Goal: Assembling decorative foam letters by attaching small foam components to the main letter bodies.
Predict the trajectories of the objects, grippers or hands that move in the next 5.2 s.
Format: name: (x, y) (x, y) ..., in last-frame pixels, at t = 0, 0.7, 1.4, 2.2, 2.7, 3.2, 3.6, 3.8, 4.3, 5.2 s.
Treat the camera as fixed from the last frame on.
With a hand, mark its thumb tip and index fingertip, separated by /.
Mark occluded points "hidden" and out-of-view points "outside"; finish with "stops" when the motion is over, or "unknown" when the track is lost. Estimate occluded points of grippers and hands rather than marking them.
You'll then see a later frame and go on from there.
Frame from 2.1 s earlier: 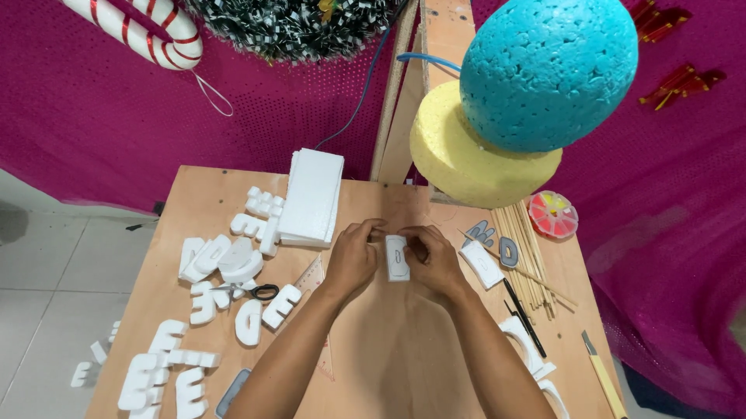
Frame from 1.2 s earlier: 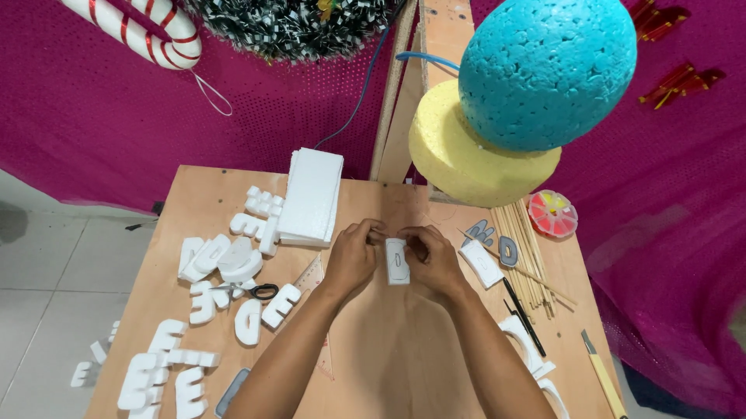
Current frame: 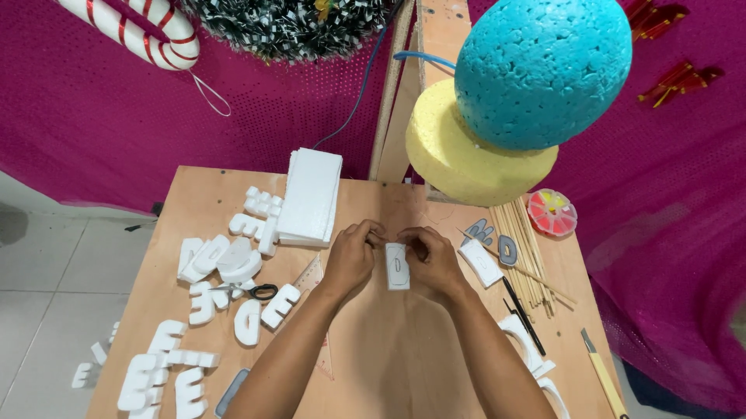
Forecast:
white foam letter D block: (397, 267) (397, 270) (397, 272) (398, 275) (399, 277) (399, 279) (399, 280) stops
left hand: (364, 242)/(383, 236) (366, 245)/(381, 242) (382, 268)/(390, 236) (384, 271)/(390, 237) (383, 273)/(392, 237) (384, 275)/(393, 235) (382, 275)/(392, 232) (383, 276)/(391, 229) (383, 278)/(390, 226) (381, 283)/(388, 225)

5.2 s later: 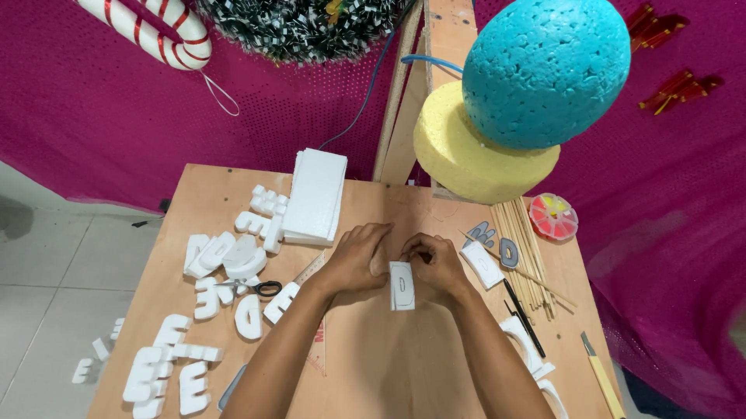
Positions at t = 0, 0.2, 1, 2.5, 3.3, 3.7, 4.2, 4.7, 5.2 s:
white foam letter D block: (402, 285) (402, 286) (408, 297) (404, 309) (418, 295) (426, 291) (426, 291) (418, 259) (414, 259)
straight white foam strip: hidden hidden (394, 304) (381, 319) (366, 286) (337, 274) (341, 276) (337, 269) (334, 270)
left hand: (384, 282)/(392, 226) (385, 283)/(390, 227) (386, 293)/(378, 225) (447, 392)/(454, 354) (371, 321)/(377, 312) (355, 312)/(359, 303) (353, 319)/(367, 323) (359, 295)/(366, 288) (367, 293)/(363, 245)
right hand: (413, 256)/(402, 253) (413, 258)/(401, 255) (417, 258)/(403, 250) (605, 253)/(620, 247) (411, 303)/(428, 276) (402, 417)/(408, 413) (445, 349)/(448, 334) (420, 265)/(419, 249) (416, 269)/(417, 253)

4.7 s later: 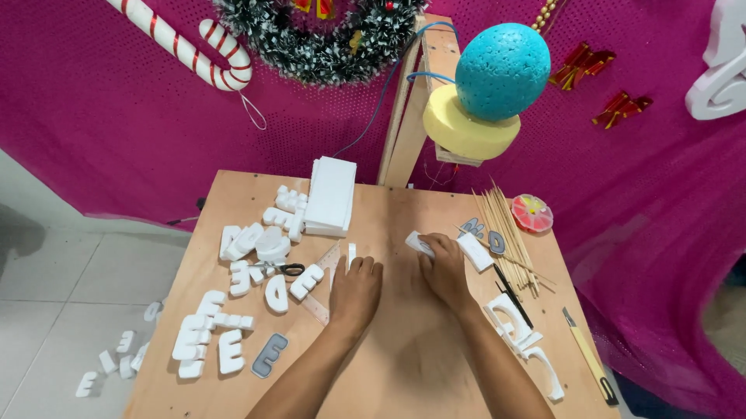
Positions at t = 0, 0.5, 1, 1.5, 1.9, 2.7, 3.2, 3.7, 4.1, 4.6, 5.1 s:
left hand: (370, 279)/(375, 273) (379, 272)/(375, 231) (381, 266)/(384, 229) (382, 266)/(388, 233) (383, 267)/(390, 235) (383, 267)/(390, 236) (382, 266)/(390, 237) (381, 268)/(391, 237) (383, 270)/(392, 237) (388, 266)/(393, 254) (391, 265)/(397, 259)
right hand: (422, 252)/(421, 239) (418, 257)/(419, 244) (416, 257)/(412, 245) (416, 257)/(412, 246) (416, 257)/(412, 247) (415, 258)/(412, 248) (415, 261)/(412, 249) (415, 260)/(414, 248) (416, 261)/(416, 250) stops

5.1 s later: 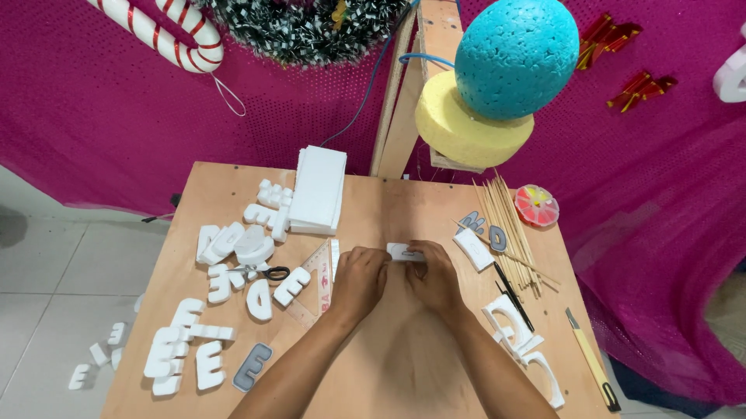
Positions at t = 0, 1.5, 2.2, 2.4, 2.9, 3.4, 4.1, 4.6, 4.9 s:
white foam letter D block: (406, 253) (404, 256) (404, 257) (403, 258) (402, 259) (399, 262) (405, 273) (429, 264) (448, 248)
small curved white foam offcut: hidden hidden hidden hidden hidden hidden (361, 278) (389, 314) (446, 339)
left hand: (383, 266)/(389, 260) (383, 269)/(389, 263) (380, 269)/(387, 264) (380, 269)/(386, 265) (379, 270)/(384, 264) (378, 275)/(380, 269) (360, 279)/(365, 258) (371, 310)/(383, 285) (430, 337)/(436, 324)
right hand: (410, 265)/(410, 252) (411, 270)/(409, 250) (415, 275)/(411, 251) (417, 275)/(410, 252) (416, 274)/(413, 251) (413, 276)/(411, 253) (418, 287)/(406, 262) (438, 279)/(434, 258) (446, 264)/(454, 244)

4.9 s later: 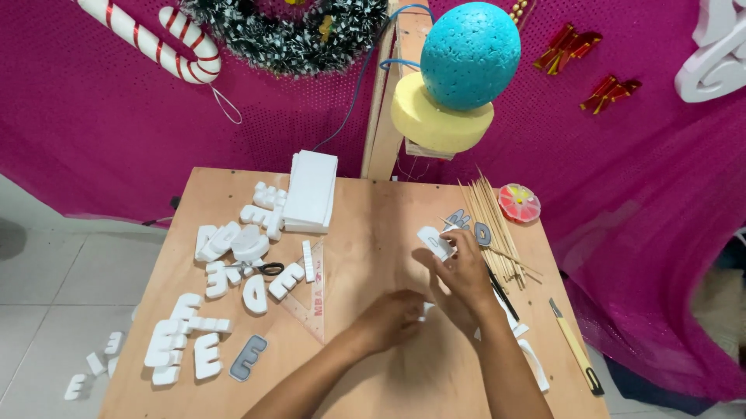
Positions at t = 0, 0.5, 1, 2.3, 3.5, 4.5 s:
white foam letter D block: (435, 242) (413, 249) (413, 247) (394, 228) (393, 234) (394, 236)
small curved white foam offcut: (425, 310) (459, 300) stops
left hand: (419, 325)/(425, 313) (372, 274)/(376, 267) (362, 269)/(369, 265) (361, 269)/(366, 254) (361, 269)/(364, 248) (360, 271)/(364, 247)
right hand: (433, 257)/(441, 239) (424, 264)/(419, 247) (410, 322)/(408, 307) (396, 235)/(396, 224) (390, 238)/(404, 221) (390, 241)/(404, 223)

